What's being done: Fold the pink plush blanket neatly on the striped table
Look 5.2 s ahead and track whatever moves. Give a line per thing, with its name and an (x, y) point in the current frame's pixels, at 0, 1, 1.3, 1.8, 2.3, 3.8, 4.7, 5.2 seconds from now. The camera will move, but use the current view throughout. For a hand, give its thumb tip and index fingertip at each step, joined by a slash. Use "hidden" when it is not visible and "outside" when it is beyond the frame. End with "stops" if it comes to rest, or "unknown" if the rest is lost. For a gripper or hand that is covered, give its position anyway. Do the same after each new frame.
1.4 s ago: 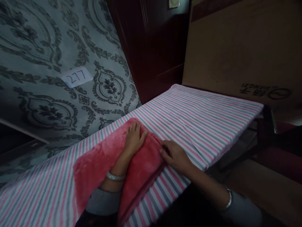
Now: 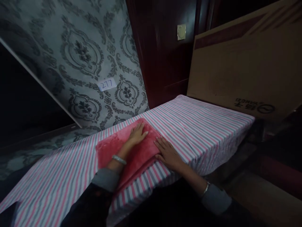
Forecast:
pink plush blanket: (130, 150) (131, 149) (131, 151) (130, 152) (132, 151) (129, 157) stops
left hand: (147, 132)/(144, 124) (150, 122)/(146, 119) (150, 123)/(147, 119) (141, 144)/(139, 134) (134, 171)/(132, 156) (98, 170)/(94, 164) (168, 183)/(164, 160) (150, 177)/(153, 162)
right hand: (155, 155)/(153, 142) (154, 154)/(152, 140) (154, 153)/(152, 140) (157, 151)/(153, 141) (143, 137)/(143, 129) (156, 147)/(155, 137) (139, 134)/(140, 128) (138, 137)/(137, 130)

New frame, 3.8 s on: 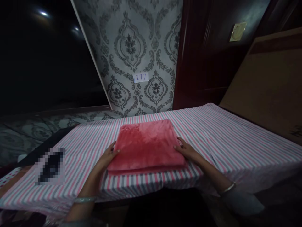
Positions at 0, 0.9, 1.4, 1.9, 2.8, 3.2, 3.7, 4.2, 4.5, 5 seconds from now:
left hand: (121, 147)/(117, 140) (179, 182)/(180, 160) (165, 169)/(170, 157) (156, 175)/(154, 157) (146, 131)/(148, 126) (145, 129)/(146, 124) (134, 134)/(136, 128) unknown
right hand: (174, 145)/(174, 136) (158, 129)/(160, 124) (157, 131)/(157, 124) (152, 152)/(148, 141) (143, 169)/(136, 154) (143, 169)/(137, 155) (121, 174)/(114, 161) (122, 171)/(115, 161) (135, 166)/(129, 154) (159, 166)/(154, 151)

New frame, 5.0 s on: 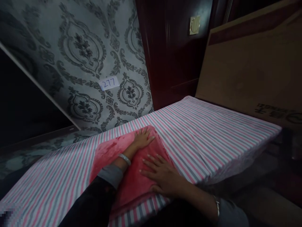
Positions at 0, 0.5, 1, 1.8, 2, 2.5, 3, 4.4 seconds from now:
pink plush blanket: (132, 165) (130, 165) (133, 160) (134, 157) (134, 157) (134, 156) (134, 157) (134, 159)
left hand: (155, 137)/(151, 129) (151, 128)/(150, 123) (159, 134)/(159, 139) (153, 133)/(152, 137) (152, 131)/(152, 135) (153, 132)/(152, 135) (153, 132)/(152, 135) (156, 135)/(156, 136)
right hand: (149, 193)/(139, 173) (148, 193)/(139, 171) (161, 124)/(157, 122) (155, 128)/(154, 131) (153, 129)/(152, 129) (151, 131)/(152, 131) (153, 131)/(152, 130) (156, 125)/(152, 123)

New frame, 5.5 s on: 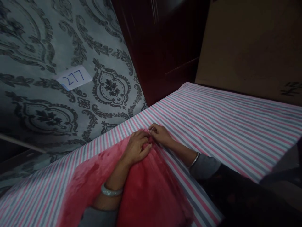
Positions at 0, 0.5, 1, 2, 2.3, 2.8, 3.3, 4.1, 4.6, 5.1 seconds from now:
pink plush blanket: (125, 184) (124, 183) (126, 182) (126, 191) (125, 194) (123, 199) (120, 206) (135, 182) (136, 179) (134, 182)
left hand: (151, 145)/(151, 146) (140, 134)/(143, 133) (144, 134)/(144, 128) (146, 135)/(147, 135) (144, 137)/(146, 133) (64, 222)/(61, 207) (70, 226)/(67, 206) (88, 196)/(74, 184) (121, 169)/(115, 155) (117, 172)/(113, 158)
right hand: (151, 131)/(148, 131) (152, 132)/(148, 128) (152, 131)/(149, 130) (152, 133)/(150, 129) (171, 149)/(168, 144) (169, 161)/(165, 155) (148, 172)/(148, 168) (165, 151)/(167, 135) (149, 187)/(147, 162) (149, 186)/(147, 161)

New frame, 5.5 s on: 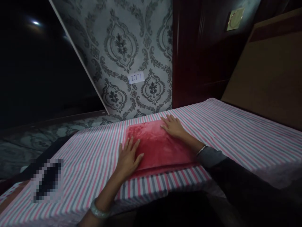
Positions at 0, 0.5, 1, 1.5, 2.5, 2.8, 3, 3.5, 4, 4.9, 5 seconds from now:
pink plush blanket: (156, 146) (156, 146) (157, 145) (158, 146) (152, 146) (152, 145) (153, 146) (144, 150) (146, 150) stops
left hand: (141, 154)/(140, 141) (141, 159)/(140, 146) (143, 158)/(140, 146) (142, 158)/(140, 146) (130, 133)/(126, 130) (131, 132)/(123, 131) (134, 133)/(126, 128) (120, 137)/(119, 131) (166, 130)/(164, 123) (167, 119)/(163, 112) (163, 120)/(159, 114)
right hand: (161, 127)/(162, 119) (164, 131)/(164, 125) (153, 147)/(150, 136) (151, 161)/(147, 149) (172, 147)/(172, 137) (180, 139)/(183, 131) (180, 137)/(182, 131) (173, 140)/(174, 133) (158, 157)/(158, 143) (163, 162)/(160, 148) (163, 161)/(160, 148)

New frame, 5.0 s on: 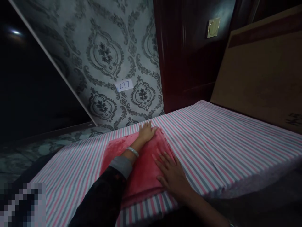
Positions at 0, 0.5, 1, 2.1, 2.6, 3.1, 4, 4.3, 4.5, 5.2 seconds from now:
pink plush blanket: (139, 163) (141, 163) (144, 159) (125, 143) (151, 172) (152, 174) (151, 170) (149, 172) (150, 172) (147, 172)
left hand: (155, 128)/(151, 122) (126, 145)/(122, 140) (126, 145)/(123, 140) (63, 151)/(64, 136) (116, 139)/(114, 136) (135, 151)/(130, 143) (115, 175)/(113, 167) (119, 184)/(117, 183) (116, 185)/(114, 189) (115, 155)/(117, 156)
right hand: (158, 176)/(154, 160) (147, 140)/(149, 133) (152, 142)/(152, 135) (169, 116)/(163, 102) (165, 121)/(164, 118) (157, 139)/(158, 133) (184, 159)/(183, 150) (187, 167)/(187, 161) (190, 166)/(189, 164) (167, 131)/(167, 126)

